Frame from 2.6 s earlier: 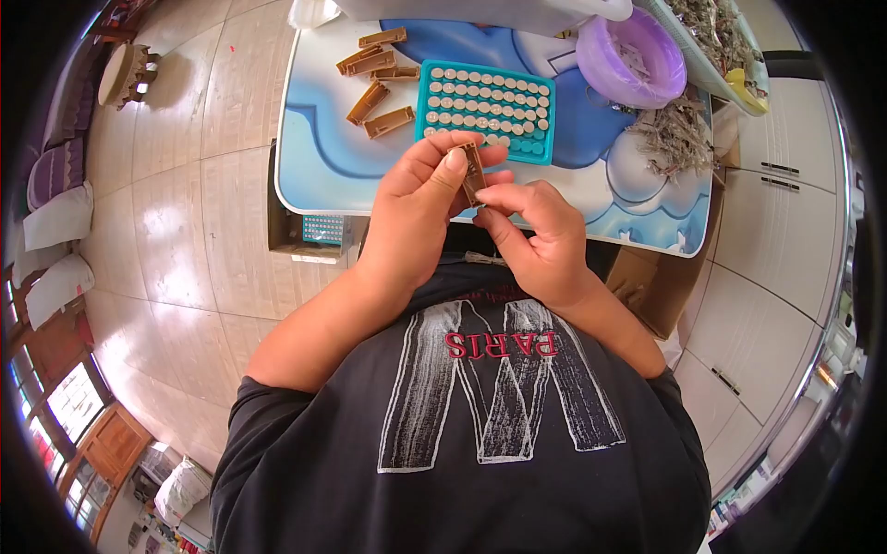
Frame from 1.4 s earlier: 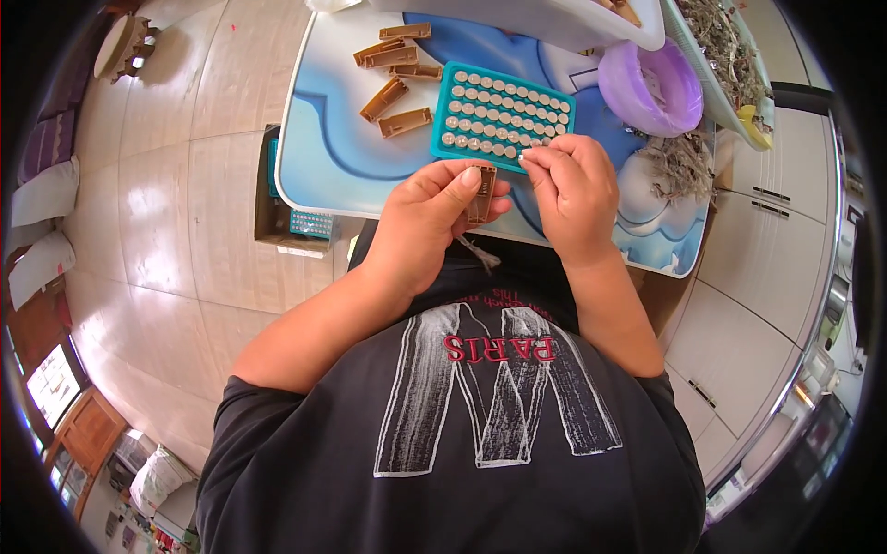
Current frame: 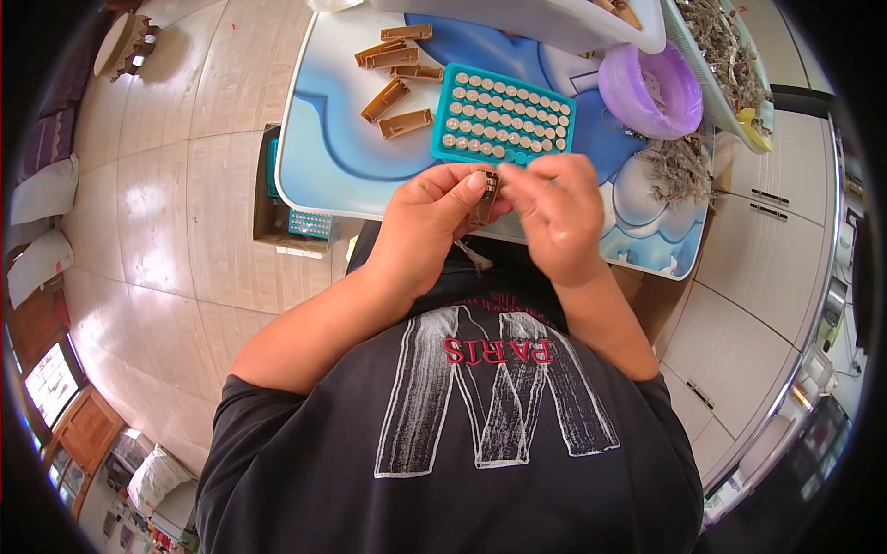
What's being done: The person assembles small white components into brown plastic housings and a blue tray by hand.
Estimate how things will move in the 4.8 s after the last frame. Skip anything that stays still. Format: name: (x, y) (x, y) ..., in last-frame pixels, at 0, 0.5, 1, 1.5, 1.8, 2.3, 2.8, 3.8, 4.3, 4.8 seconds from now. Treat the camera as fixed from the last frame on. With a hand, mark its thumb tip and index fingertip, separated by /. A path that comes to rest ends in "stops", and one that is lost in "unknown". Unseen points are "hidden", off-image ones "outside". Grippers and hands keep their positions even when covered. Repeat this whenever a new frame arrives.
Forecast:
brown plastic housing half: (485, 199) (488, 199) (479, 208) (463, 222) (468, 221) (477, 218) (499, 211) (487, 214) (498, 226) (500, 225)
brown plastic housing half: (406, 123) (406, 123) (406, 123) (393, 127) (424, 106) (530, 199) (554, 200) (584, 191) (521, 230) (509, 225)
LED wire string with circuit board: (474, 255) (474, 255) (472, 259) (452, 276) (459, 276) (471, 276) (481, 278) (484, 277) (486, 280) (488, 283)
silver button battery: hidden (513, 167) (485, 190) hidden hidden hidden hidden (490, 209) hidden hidden
left hand: (477, 169)/(497, 176) (478, 170)/(498, 177) (474, 172)/(493, 175) (465, 186)/(480, 193) unknown
right hand: (513, 184)/(515, 172) (521, 170)/(535, 163) (492, 186)/(503, 180) (413, 130)/(414, 117) (437, 131)/(443, 121) (531, 199)/(524, 191) (561, 192)/(546, 184) (573, 210)/(600, 168) (504, 265)/(540, 198) (496, 258)/(526, 196)

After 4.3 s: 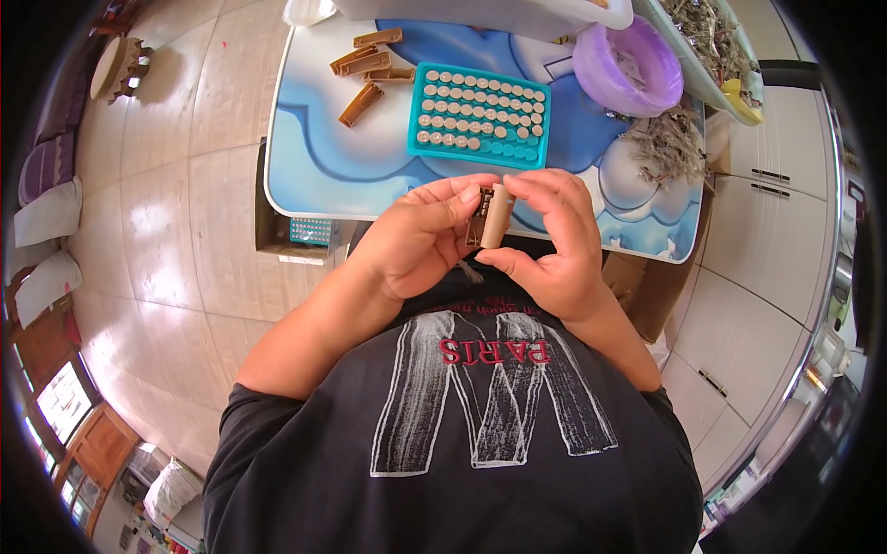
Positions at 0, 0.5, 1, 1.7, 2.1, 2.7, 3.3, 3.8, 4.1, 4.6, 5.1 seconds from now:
brown plastic housing half: (478, 217) (477, 216) (490, 201) (516, 211) (507, 213) (496, 210) (487, 210) (486, 208) (486, 209) (490, 212) (494, 212)
brown plastic housing half: (496, 217) (486, 214) (494, 199) (518, 207) (511, 208) (499, 207) (490, 207) (489, 205) (489, 206) (492, 209) (497, 209)
LED wire string with circuit board: (470, 271) (470, 274) (473, 258) (467, 229) (472, 265) (468, 269) (478, 274) stops
left hand: (467, 186)/(498, 182) (469, 179)/(503, 180) (500, 213)/(499, 163) (512, 230)/(503, 212) (498, 197)/(506, 202) (490, 187)/(503, 190) (482, 175)/(508, 184) (479, 173)/(505, 182) (480, 174)/(504, 184) (484, 179)/(509, 190) (486, 179)/(514, 191)
right hand: (484, 255)/(511, 183) (476, 248)/(498, 183) (495, 226)/(517, 171) (536, 206)/(533, 187) (631, 83)/(637, 70) (626, 56)/(619, 47) (630, 107)/(624, 83) (526, 200)/(527, 189) (521, 202)/(518, 190) (523, 208)/(532, 193) (523, 205)/(532, 198)

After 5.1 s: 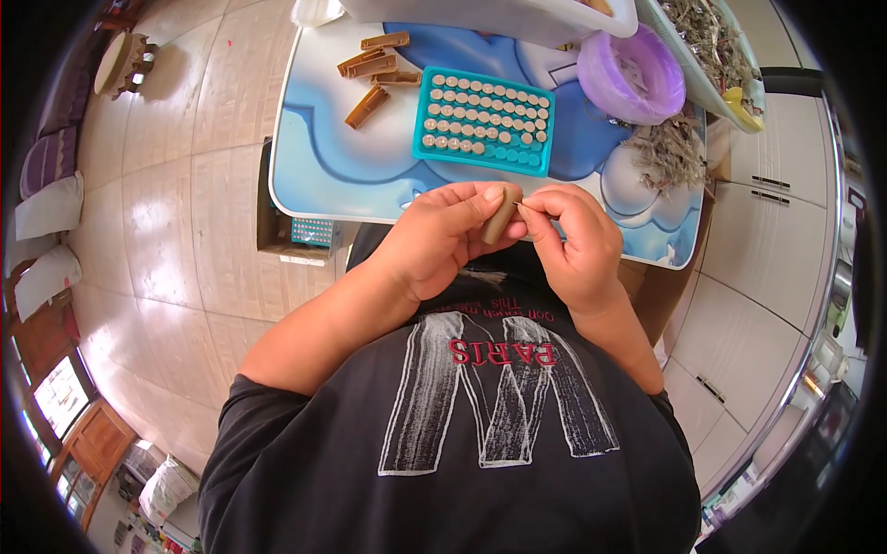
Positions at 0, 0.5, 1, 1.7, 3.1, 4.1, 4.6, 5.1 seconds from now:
brown plastic housing half: (499, 216) (516, 221) (518, 225) hidden hidden hidden hidden hidden
brown plastic housing half: (502, 213) (517, 219) (519, 221) hidden hidden hidden hidden hidden
brown plastic housing half: (366, 107) (366, 107) (366, 107) (377, 105) (445, 205) (469, 196) (483, 203) (625, 201)
LED wire string with circuit board: (481, 276) (460, 271) hidden hidden hidden hidden hidden hidden
left hand: (492, 183)/(519, 196) (511, 195)/(517, 197) (504, 226)/(501, 205) (381, 106)/(365, 98) (461, 165)/(468, 183) (505, 189)/(512, 199) (518, 202)/(523, 206) (649, 216)/(637, 197)
right hand: (528, 210)/(538, 203) (532, 223)/(529, 195) (540, 233)/(538, 205) (668, 298)/(670, 300) (710, 156)/(711, 153) (704, 190)/(701, 180) (735, 207)/(734, 201) (724, 202)/(719, 195)

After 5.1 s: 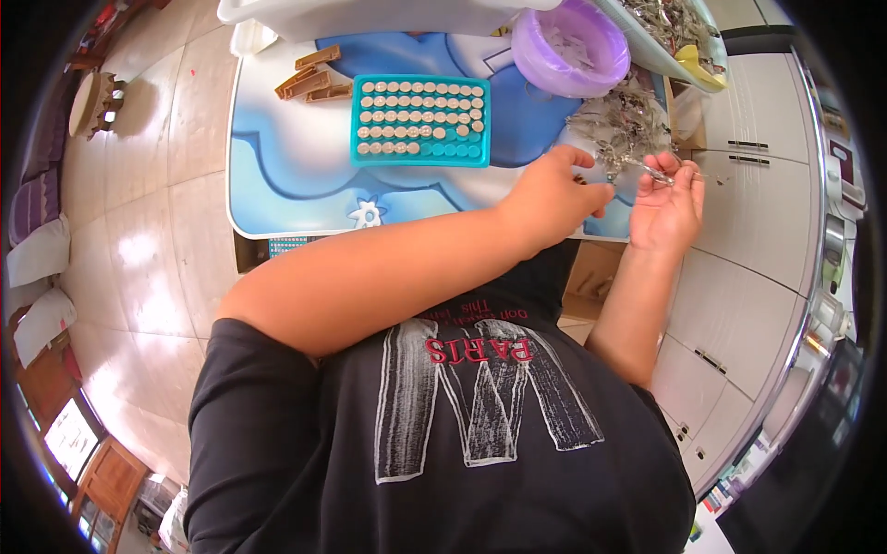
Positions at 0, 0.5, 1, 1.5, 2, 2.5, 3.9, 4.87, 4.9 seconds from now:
brown plastic housing half: (579, 180) (574, 161) (521, 178) (422, 205) (427, 214) (432, 246) (438, 221) (423, 205) (423, 205)
LED wire string with circuit board: (649, 169) (648, 186) (560, 208) (468, 236) (454, 263) (457, 272) (434, 284) (424, 260) (423, 260)
left hand: (606, 192)/(593, 174) (601, 165)/(594, 163) (565, 179)/(564, 165) (457, 197)/(465, 189) (448, 203)/(464, 222) (444, 197)/(469, 226) (431, 194)/(457, 192) (404, 175)/(428, 167) (404, 176)/(428, 167)
right hand: (689, 168)/(683, 161) (684, 169)/(676, 165) (570, 192)/(571, 197) (475, 241)/(481, 235) (482, 203)/(485, 198) (481, 208)/(486, 203) (457, 220)/(473, 212) (437, 243)/(439, 225) (437, 243)/(438, 226)

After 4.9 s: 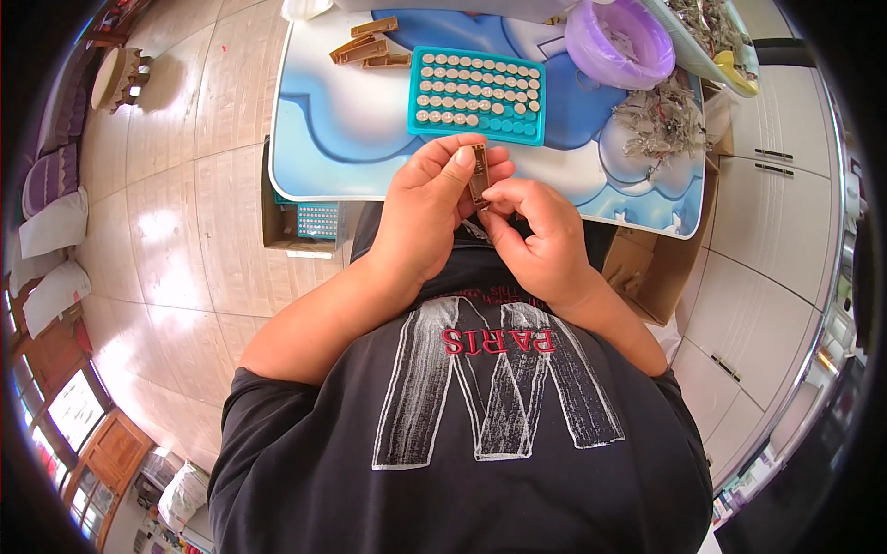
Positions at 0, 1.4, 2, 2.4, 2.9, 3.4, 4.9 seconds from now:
brown plastic housing half: (478, 176) (479, 193) (447, 178) (449, 172) (448, 171) (451, 170) (447, 180)
LED wire string with circuit board: (475, 231) (467, 246) (445, 233) stops
silver button battery: hidden hidden (474, 120) (477, 119) (451, 153) (454, 153) hidden
left hand: (462, 146)/(484, 140) (466, 164)/(487, 162) (434, 150)/(459, 146) stops
right hand: (489, 215)/(494, 197) (499, 187)/(503, 168) (481, 129)/(480, 113) (485, 125)/(488, 115) (468, 159)/(470, 146) (476, 127)/(482, 119) (458, 159)/(462, 150)

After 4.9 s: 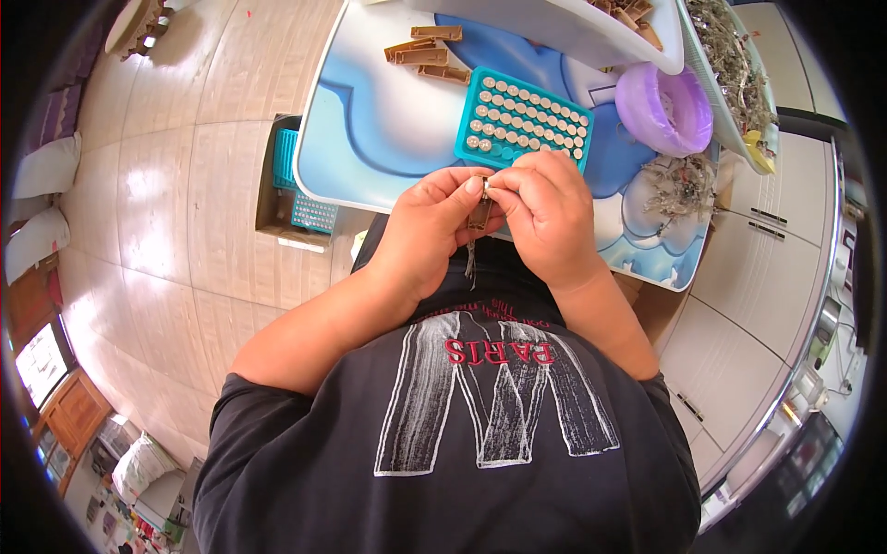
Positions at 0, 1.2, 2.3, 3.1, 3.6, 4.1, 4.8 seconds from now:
brown plastic housing half: (480, 208) (483, 211) (517, 220) (526, 219) (530, 222) (532, 222) (559, 235)
brown plastic housing half: (421, 57) (585, 110) (594, 212) (546, 229) (537, 225) (538, 222) (557, 230)
LED wire string with circuit board: (471, 260) (473, 270) (498, 278) (510, 283) (517, 286) (516, 284) (498, 296)
left hand: (475, 176)/(497, 177) (484, 181)/(501, 180) (506, 191)/(530, 189) (521, 191)/(544, 189) (527, 196)/(547, 189) (529, 199)/(547, 188) (554, 201)/(556, 200)
right hand: (498, 191)/(506, 184) (586, 112)/(597, 91) (575, 235)/(606, 186) (525, 256)/(576, 198) (520, 253)/(562, 209) (523, 250)/(561, 205) (588, 215)/(566, 205)

